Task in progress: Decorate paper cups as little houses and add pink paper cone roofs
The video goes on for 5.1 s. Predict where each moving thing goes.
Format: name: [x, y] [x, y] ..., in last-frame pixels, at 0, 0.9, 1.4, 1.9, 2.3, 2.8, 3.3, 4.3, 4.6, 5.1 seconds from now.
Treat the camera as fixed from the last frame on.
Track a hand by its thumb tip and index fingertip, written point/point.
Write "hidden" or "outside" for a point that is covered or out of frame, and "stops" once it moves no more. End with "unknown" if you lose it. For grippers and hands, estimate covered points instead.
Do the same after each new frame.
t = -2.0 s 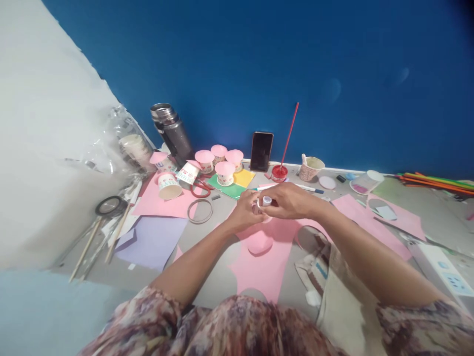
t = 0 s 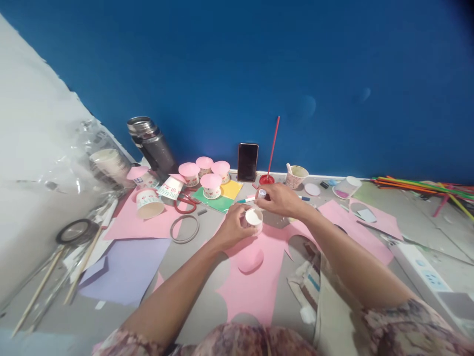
decorated white paper cup: [253, 221] [256, 221] [256, 221] [256, 221] [255, 220] [265, 218] [274, 213] [277, 214] [273, 227] [277, 232]
pink paper cone roof: [250, 259] [250, 259] [250, 259] [250, 259] [250, 259] [250, 259] [250, 259] [256, 250] [252, 237] [259, 236]
blue and white glue pen: [262, 194] [315, 218] [314, 227] [316, 227] [318, 227] stops
left hand: [258, 230]/[255, 212] [236, 214]/[231, 207] [248, 276]/[251, 266] [245, 259]/[249, 263] [256, 223]/[256, 206] [255, 219]/[251, 206] [251, 237]/[247, 234] [243, 257]/[248, 262] [237, 241]/[242, 249] [254, 224]/[249, 230]
right hand: [259, 200]/[261, 204] [313, 221]/[309, 216] [312, 228]/[309, 224] [302, 226]/[299, 228] [290, 219]/[285, 222] [278, 226]/[273, 229] [287, 220]/[288, 227] [291, 218]/[292, 227] [288, 229]/[291, 234] [287, 233]/[288, 240]

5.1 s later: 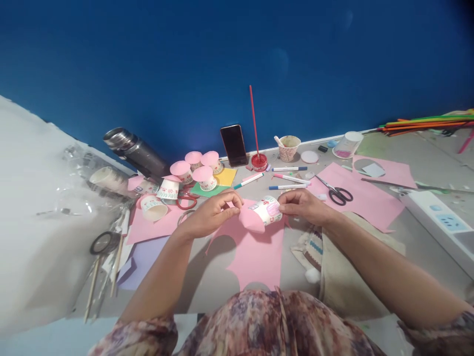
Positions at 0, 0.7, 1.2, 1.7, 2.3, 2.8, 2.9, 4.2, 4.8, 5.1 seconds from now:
decorated white paper cup: [268, 210] [271, 198] [264, 196] [266, 197] [266, 200] [265, 202] [265, 202] [245, 215] [246, 214] [251, 206]
pink paper cone roof: [251, 218] [255, 189] [255, 184] [265, 189] [267, 193] [265, 196] [265, 196] [231, 215] [228, 215] [236, 207]
left hand: [241, 208]/[239, 214] [228, 192]/[229, 179] [238, 192]/[240, 173] [239, 185]/[251, 178] [235, 185]/[255, 183] [231, 185]/[255, 185] [231, 185]/[255, 184] [207, 191]/[238, 194] [209, 191]/[240, 194] [216, 199]/[236, 192]
right hand: [277, 209]/[281, 215] [280, 192]/[285, 200] [280, 194]/[277, 209] [276, 205]/[279, 216] [277, 211]/[281, 219] [275, 215]/[282, 222] [275, 215]/[282, 222] [272, 230]/[262, 230] [268, 230]/[259, 231] [267, 214]/[266, 222]

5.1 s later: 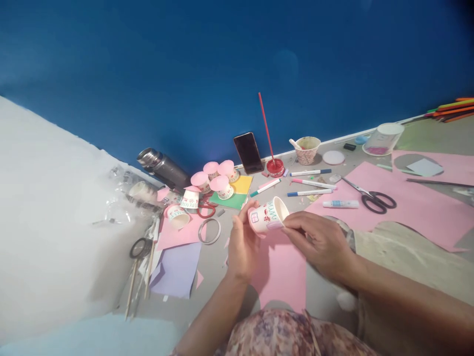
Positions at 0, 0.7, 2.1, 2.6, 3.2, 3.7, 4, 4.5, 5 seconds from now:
decorated white paper cup: [267, 216] [269, 219] [288, 209] [284, 207] [291, 202] [289, 203] [286, 203] [291, 213] [288, 209]
pink paper cone roof: [250, 219] [251, 219] [269, 206] [267, 209] [286, 188] [292, 188] [293, 186] [299, 197] [300, 196]
left hand: [231, 209]/[252, 201] [240, 208]/[258, 201] [252, 217]/[247, 199] [272, 211]/[263, 195] [255, 200]/[254, 192] [282, 207]/[283, 209] [282, 210]/[283, 212] [287, 216]/[286, 220] [285, 214]/[284, 219]
right hand: [285, 225]/[284, 234] [279, 240]/[276, 244] [294, 203]/[300, 209] [293, 204]/[297, 214] [301, 190]/[304, 196] [301, 197]/[307, 200] [300, 193]/[303, 198] [308, 204]/[299, 176] [303, 203]/[297, 181]

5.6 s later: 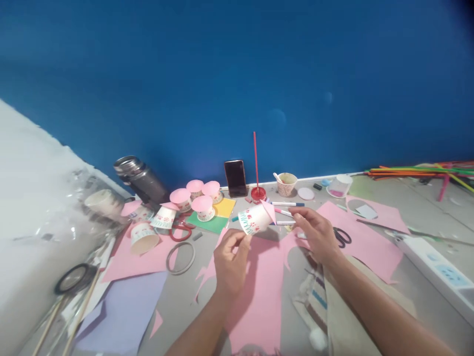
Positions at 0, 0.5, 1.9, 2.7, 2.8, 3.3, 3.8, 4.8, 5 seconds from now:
decorated white paper cup: [254, 220] [252, 221] [271, 255] [275, 258] [273, 256] [270, 243] stops
pink paper cone roof: [270, 213] [268, 220] [286, 247] [281, 241] [279, 238] [270, 225] stops
left hand: [251, 236]/[251, 243] [250, 239]/[253, 243] [266, 251]/[267, 257] [266, 252]/[270, 252] [264, 251]/[267, 248] [261, 243]/[259, 245] stops
right hand: [293, 213]/[289, 212] [292, 215]/[290, 217] [304, 244]/[279, 229] [311, 240]/[283, 225] [305, 241]/[281, 224] [301, 246]/[283, 218] [289, 262]/[277, 230] [295, 251]/[284, 218] [299, 248]/[287, 216]

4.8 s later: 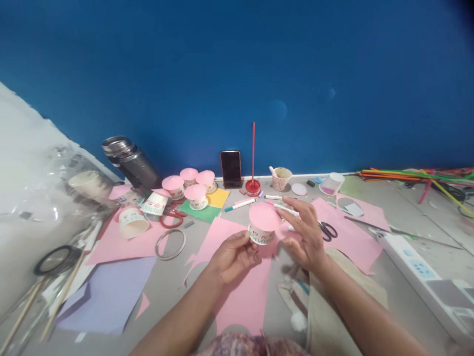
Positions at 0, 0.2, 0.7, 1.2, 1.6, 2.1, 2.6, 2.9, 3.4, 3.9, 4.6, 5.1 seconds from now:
decorated white paper cup: [261, 233] [260, 232] [256, 226] [257, 228] [258, 231] [257, 234] [256, 237] [258, 238] [256, 238] [251, 224] [261, 218] [262, 215]
pink paper cone roof: [264, 217] [264, 215] [268, 218] [273, 225] [275, 227] [272, 231] [271, 233] [273, 235] [270, 232] [242, 208] [252, 203] [245, 210]
left hand: [254, 234]/[251, 236] [252, 232]/[250, 234] [251, 231]/[250, 237] [253, 232]/[251, 239] [253, 234]/[252, 239] [253, 235]/[252, 243] [254, 237]/[252, 244] [253, 238]/[252, 245] [253, 237]/[252, 242] [244, 226]/[242, 225] [245, 224]/[242, 223] [236, 215]/[234, 200]
right hand: [285, 240]/[277, 209] [289, 238]/[279, 207] [268, 253]/[265, 223] [276, 245]/[270, 219] [283, 231]/[274, 216] [280, 245]/[271, 219] [276, 251]/[269, 221] [273, 253]/[268, 224] [270, 257]/[268, 229] [270, 225]/[263, 231] [268, 223]/[269, 234] [268, 227]/[269, 238]

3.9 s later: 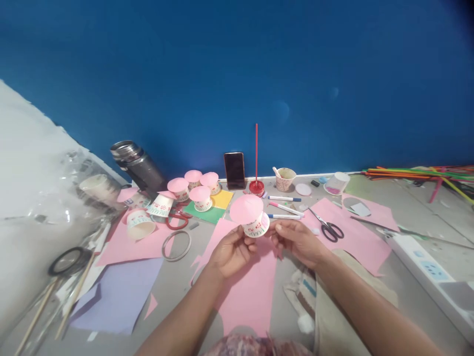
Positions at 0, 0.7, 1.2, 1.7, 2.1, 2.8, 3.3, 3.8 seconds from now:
decorated white paper cup: [256, 224] [265, 219] [267, 216] [261, 222] [257, 233] [226, 194] [224, 198] [221, 202]
pink paper cone roof: [247, 209] [256, 204] [249, 211] [254, 205] [255, 213] [226, 182] [221, 187] [219, 192]
left hand: [248, 227]/[247, 226] [249, 225]/[247, 223] [241, 216]/[239, 201] [252, 242]/[235, 217] [246, 241]/[248, 245] [219, 197]/[223, 198] [219, 201]/[223, 201] [143, 218]/[147, 220]
right hand: [275, 226]/[268, 232] [273, 224]/[274, 235] [273, 227]/[274, 238] [275, 224]/[276, 235] [270, 233]/[274, 243] [272, 229]/[269, 236] [270, 232]/[266, 239] [270, 237]/[268, 247]

